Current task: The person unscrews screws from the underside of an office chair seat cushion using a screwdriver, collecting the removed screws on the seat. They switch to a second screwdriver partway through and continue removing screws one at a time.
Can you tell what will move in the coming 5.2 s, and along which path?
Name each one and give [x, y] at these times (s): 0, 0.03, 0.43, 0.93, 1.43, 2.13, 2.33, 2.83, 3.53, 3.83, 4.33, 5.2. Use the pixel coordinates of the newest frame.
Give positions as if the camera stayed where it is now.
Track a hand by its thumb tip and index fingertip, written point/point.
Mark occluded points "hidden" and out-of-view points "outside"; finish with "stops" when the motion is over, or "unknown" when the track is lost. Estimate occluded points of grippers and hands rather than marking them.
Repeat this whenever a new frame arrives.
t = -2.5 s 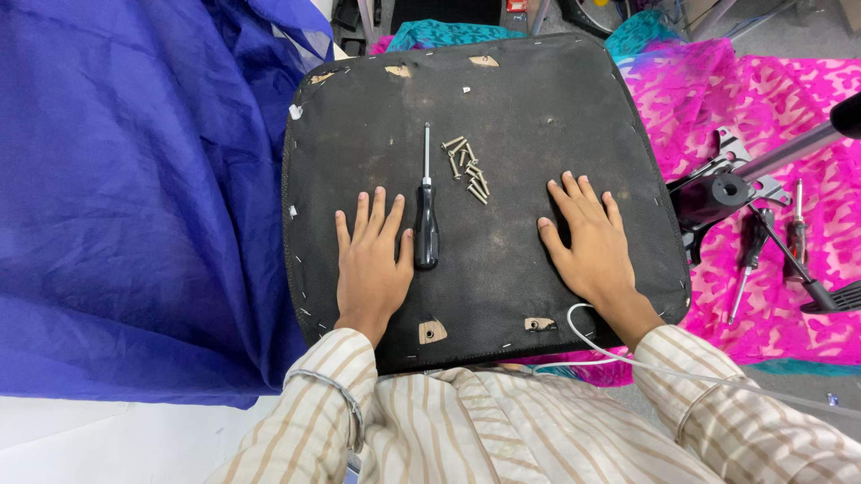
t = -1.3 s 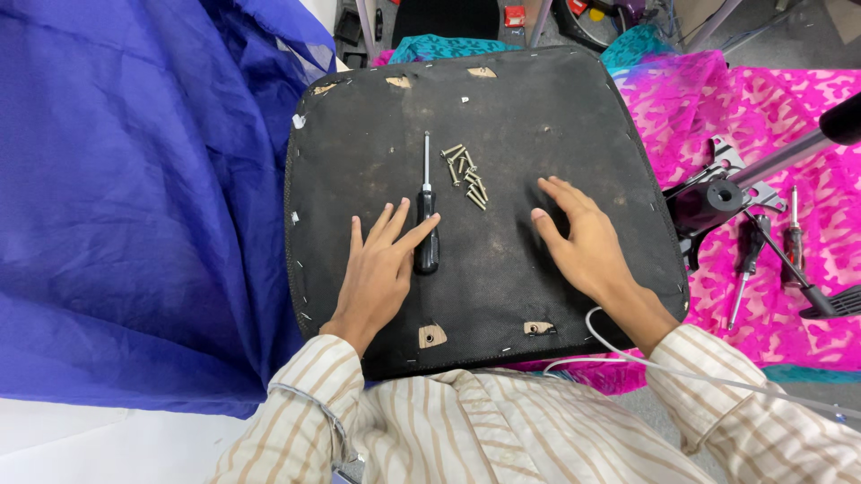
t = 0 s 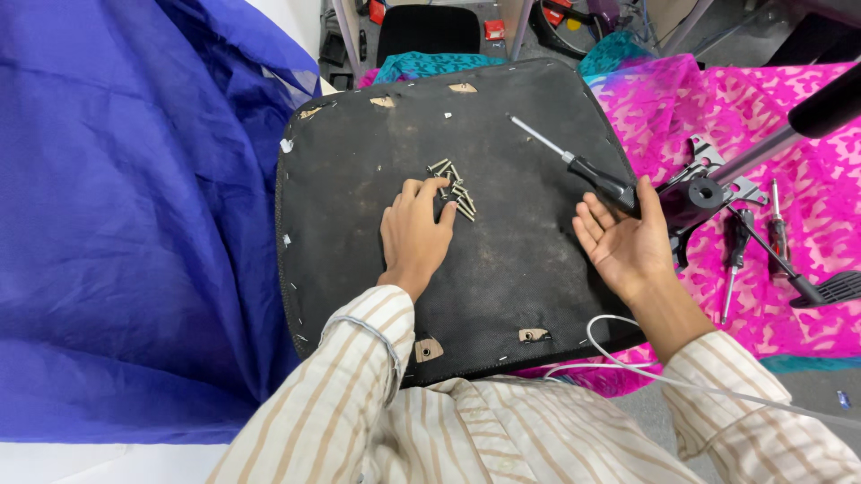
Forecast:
black-handled screwdriver: [581, 167] [579, 171] [578, 181] [579, 178] [578, 181] [572, 184] [570, 184] [566, 180] [446, 219] [441, 217] [425, 214] [376, 200]
metal screw: hidden hidden [442, 191] [390, 206] [335, 221] [389, 253] [393, 257] [395, 259] [394, 260] [395, 258] [395, 257] [394, 251]
left hand: [451, 203]/[445, 184] [453, 203]/[446, 185] [449, 207]/[447, 195] [420, 204]/[411, 203] [338, 213]/[328, 209] [402, 257]/[384, 254] [409, 260]/[390, 253] [404, 265]/[393, 245] [400, 263]/[384, 235] [400, 264]/[389, 236] [397, 263]/[391, 239] [402, 257]/[400, 249]
right hand: [645, 181]/[600, 195] [645, 181]/[598, 195] [641, 188]/[606, 195] [638, 190]/[610, 192] [635, 191]/[606, 193] [627, 191]/[597, 197] [627, 193]/[600, 194] [614, 177]/[592, 181] [439, 206]/[456, 197] [434, 210]/[450, 195] [412, 210]/[434, 196] [367, 213]/[325, 161]

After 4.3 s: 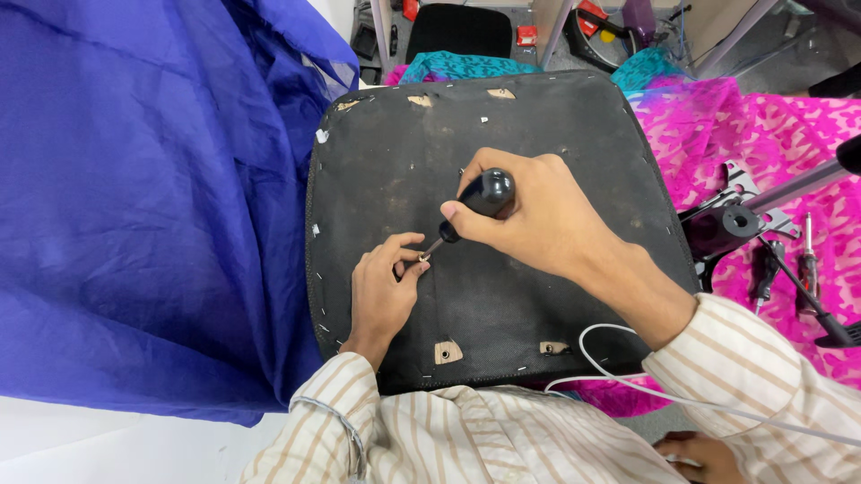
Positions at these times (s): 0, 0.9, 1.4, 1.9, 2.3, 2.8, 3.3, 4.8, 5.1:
black-handled screwdriver: [463, 218] [421, 200] [422, 203] [426, 204] [421, 208] [427, 198] [431, 199] [417, 206] [418, 210]
left hand: [425, 264]/[421, 239] [431, 259]/[429, 250] [433, 262]/[429, 251] [437, 266]/[434, 251] [430, 258]/[434, 250] [434, 260]/[428, 255] [428, 256]/[434, 247] stops
right hand: [455, 214]/[476, 201] [418, 215]/[380, 159] [393, 224]/[378, 164] [403, 229]/[428, 181] [405, 236]/[393, 207] [393, 217]/[460, 182] [418, 227]/[426, 184] [380, 208]/[419, 167] [420, 218]/[387, 178]

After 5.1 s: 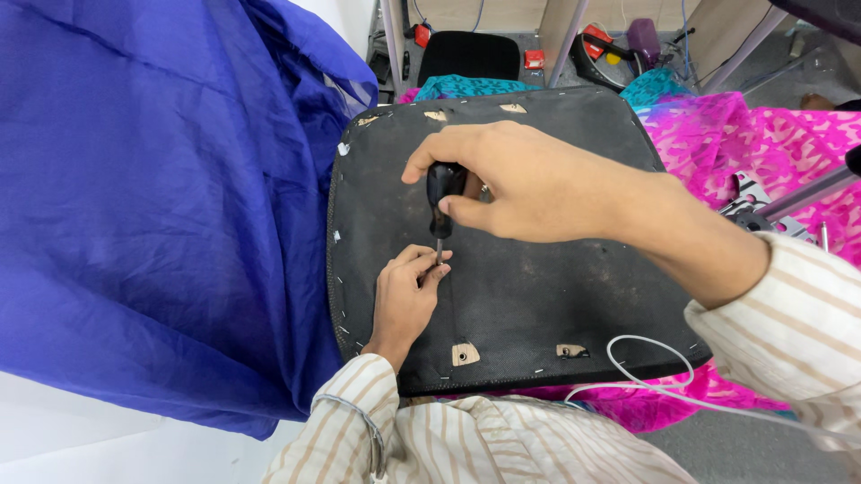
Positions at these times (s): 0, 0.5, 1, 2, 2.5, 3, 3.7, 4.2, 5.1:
black-handled screwdriver: [443, 204] [456, 207] [456, 211] [437, 208] [447, 222] [428, 210] [432, 224] [447, 215] [434, 223]
left hand: [447, 266]/[447, 252] [451, 268]/[440, 266] [448, 267]/[446, 258] [446, 250]/[422, 208] [474, 234]/[448, 182] [360, 169]/[366, 128] [370, 142]/[389, 118] [437, 286]/[430, 252] [438, 292]/[427, 253]
right hand: [445, 211]/[414, 175] [426, 209]/[456, 175] [455, 223]/[416, 167] [418, 236]/[449, 191] [437, 152]/[402, 143] [463, 145]/[404, 122] [438, 238]/[422, 176] [414, 216]/[407, 146] [428, 214]/[410, 200]

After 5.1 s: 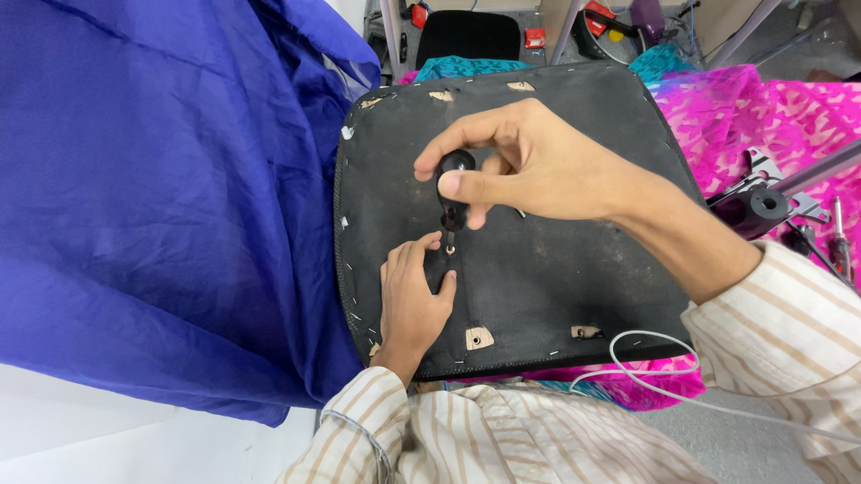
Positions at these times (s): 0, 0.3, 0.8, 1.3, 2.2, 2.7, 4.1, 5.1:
right hand: [447, 193]/[427, 178] [470, 187]/[439, 149] [433, 197]/[419, 171] [452, 201]/[463, 161] [446, 199]/[464, 152] [450, 207]/[453, 172] [454, 197]/[462, 171] [463, 177]/[422, 161]

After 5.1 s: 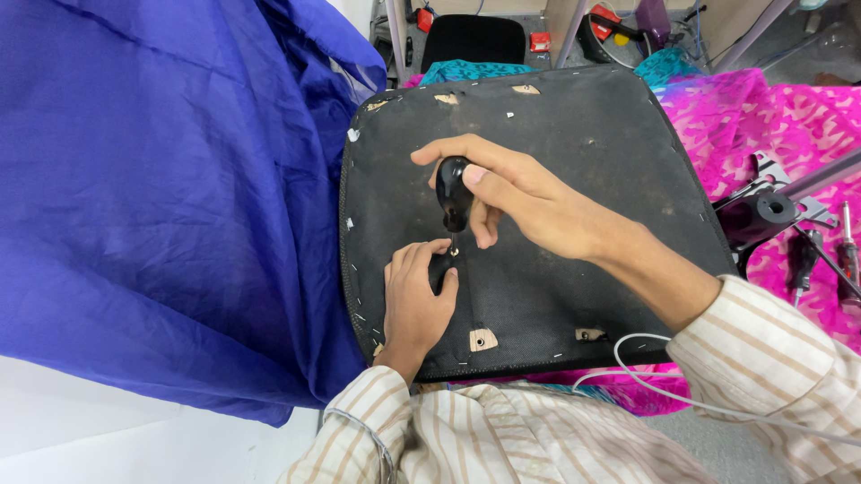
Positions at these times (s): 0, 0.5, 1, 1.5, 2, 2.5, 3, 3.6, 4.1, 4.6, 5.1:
black-handled screwdriver: [455, 204] [459, 199] [474, 198] [470, 199] [457, 195] [463, 198] [464, 205] [470, 199] [471, 206] [478, 207] [467, 205]
right hand: [468, 179]/[428, 164] [468, 179]/[433, 147] [457, 187]/[460, 145] [457, 182]/[473, 151] [470, 172]/[434, 148] [472, 176]/[442, 158] [447, 195]/[453, 158] [461, 185]/[466, 156] [456, 201]/[481, 161] [442, 198]/[476, 182] [463, 176]/[459, 180]

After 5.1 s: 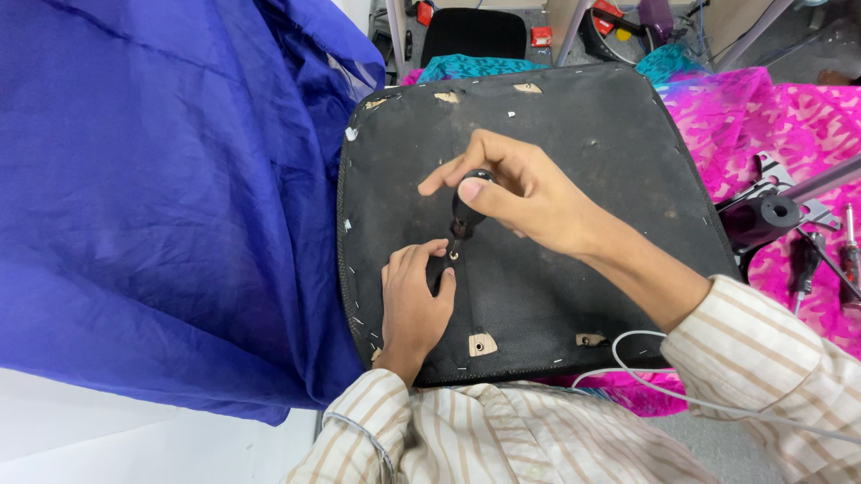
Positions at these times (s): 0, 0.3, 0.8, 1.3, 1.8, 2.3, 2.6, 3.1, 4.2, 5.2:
right hand: [463, 183]/[460, 186] [463, 198]/[445, 174] [454, 226]/[455, 198] [466, 189]/[462, 194] [481, 159]/[452, 185] [467, 190]/[456, 186] [479, 164]/[444, 205] [443, 198]/[438, 192] [474, 179]/[443, 216] [511, 163]/[458, 217]

